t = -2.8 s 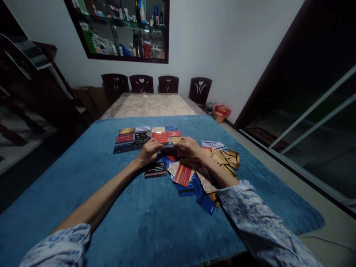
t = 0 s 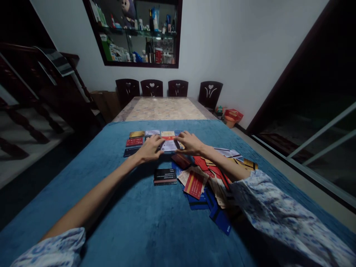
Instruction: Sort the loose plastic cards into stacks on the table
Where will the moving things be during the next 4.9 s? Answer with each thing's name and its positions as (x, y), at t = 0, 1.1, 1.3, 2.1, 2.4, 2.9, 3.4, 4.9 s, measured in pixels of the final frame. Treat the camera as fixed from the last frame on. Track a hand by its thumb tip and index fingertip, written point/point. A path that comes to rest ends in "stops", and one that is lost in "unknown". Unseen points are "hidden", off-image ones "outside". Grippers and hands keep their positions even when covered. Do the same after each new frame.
lavender plastic card: (170, 146) (153, 133) stops
left hand: (162, 151)/(166, 142) (148, 138)/(151, 133) (147, 137)/(149, 134) (148, 137)/(149, 135) (149, 137)/(150, 134) (147, 136)/(150, 131) (151, 137)/(156, 135) (197, 200)/(202, 181)
right hand: (175, 152)/(175, 144) (159, 138)/(159, 134) (159, 137)/(158, 133) (158, 136)/(157, 133) (158, 136)/(158, 134) (158, 135)/(157, 131) (165, 135)/(163, 135) (193, 167)/(191, 167)

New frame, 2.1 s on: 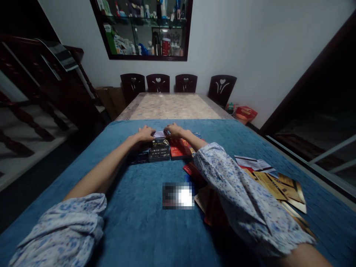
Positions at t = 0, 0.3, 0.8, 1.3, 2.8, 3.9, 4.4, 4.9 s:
red card with gold stripe: (215, 210) (215, 210) (215, 210) (215, 210) (217, 209) (210, 190) (211, 187) (210, 181)
left hand: (154, 138)/(156, 136) (155, 139)/(157, 135) (153, 138)/(157, 131) (159, 140)/(163, 137) (223, 235)/(227, 206) (205, 199)/(206, 187) (206, 195)/(207, 191) (197, 182)/(203, 180)
right hand: (166, 138)/(164, 134) (166, 138)/(165, 135) (166, 137)/(164, 132) (175, 137)/(172, 138) (212, 182)/(209, 181) (214, 197)/(213, 187) (217, 194)/(212, 185) (217, 181)/(213, 180)

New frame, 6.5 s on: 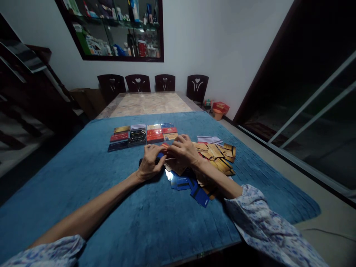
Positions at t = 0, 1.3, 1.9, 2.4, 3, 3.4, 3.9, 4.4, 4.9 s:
red card with gold stripe: (172, 151) (170, 152) (169, 153) (168, 149) (156, 147) (143, 145) (122, 139) (115, 137) (117, 138)
left hand: (164, 155)/(166, 152) (161, 156)/(167, 150) (165, 159)/(166, 147) (163, 156)/(166, 143) (150, 154)/(154, 143) (138, 151)/(141, 141) (118, 146)/(121, 137) (112, 144)/(116, 136) (113, 144)/(118, 138)
right hand: (164, 156)/(167, 151) (179, 153)/(174, 148) (178, 156)/(174, 144) (176, 156)/(174, 143) (166, 153)/(163, 141) (155, 150)/(151, 141) (133, 143)/(132, 137) (126, 139)/(126, 135) (126, 140)/(126, 137)

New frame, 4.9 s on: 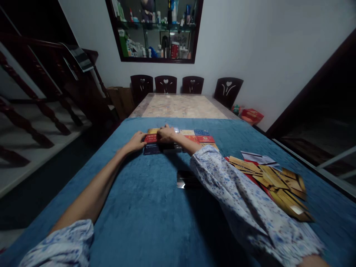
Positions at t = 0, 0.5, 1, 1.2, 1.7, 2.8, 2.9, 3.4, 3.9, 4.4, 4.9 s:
red card with gold stripe: (152, 139) (153, 139) (153, 140) (153, 139) (160, 144) stops
black card with white lettering: (189, 179) (189, 179) (189, 179) (189, 179) (189, 179) (189, 182) (190, 182) (190, 181) (191, 177) (187, 169) (184, 167)
left hand: (146, 143)/(149, 137) (146, 144)/(150, 138) (147, 143)/(150, 138) (147, 143)/(150, 137) (148, 136)/(150, 136) (178, 177)/(181, 173) (180, 182)/(183, 174) (179, 185)/(182, 176) (179, 175)/(181, 175) (172, 165)/(174, 167) (170, 166)/(174, 161)
right hand: (159, 141)/(158, 138) (161, 142)/(159, 139) (161, 141)/(159, 139) (159, 141)/(159, 136) (173, 139)/(169, 137) (193, 182)/(191, 174) (193, 187)/(191, 176) (195, 189)/(191, 177) (192, 176)/(192, 174) (190, 164)/(186, 162) (190, 166)/(183, 158)

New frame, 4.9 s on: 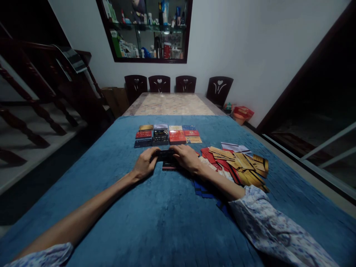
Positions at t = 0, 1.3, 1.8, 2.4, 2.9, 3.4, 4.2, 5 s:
black card with white lettering: (166, 154) (167, 155) (163, 146) (159, 138) stops
left hand: (156, 156)/(160, 152) (159, 161)/(163, 150) (157, 152)/(160, 142) (154, 144)/(156, 137) (154, 144)/(156, 138) (154, 143)/(157, 137) (154, 142)/(156, 134) (163, 144)/(168, 140)
right hand: (175, 156)/(169, 150) (173, 161)/(170, 148) (171, 153)/(169, 143) (166, 144)/(164, 137) (167, 143)/(164, 138) (167, 143)/(165, 140) (169, 142)/(165, 134) (183, 143)/(180, 142)

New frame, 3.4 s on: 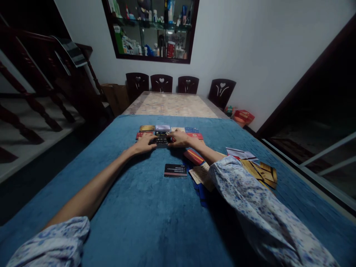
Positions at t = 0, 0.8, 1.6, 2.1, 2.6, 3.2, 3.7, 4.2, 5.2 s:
red card with gold stripe: (194, 156) (194, 156) (194, 156) (194, 156) (192, 158) (188, 156) (183, 152) (176, 150) (174, 151)
left hand: (155, 145)/(158, 138) (156, 144)/(158, 136) (165, 147)/(170, 143) (180, 157)/(189, 152) (182, 157)/(189, 157) (182, 158)/(181, 160) (174, 150)/(177, 151) (164, 151)/(168, 151) (160, 153)/(164, 145)
right hand: (169, 146)/(167, 142) (171, 145)/(168, 136) (187, 147)/(183, 145) (195, 157)/(195, 154) (192, 161)/(194, 159) (188, 164)/(190, 160) (189, 156)/(186, 156) (182, 155)/(177, 154) (178, 149)/(174, 148)

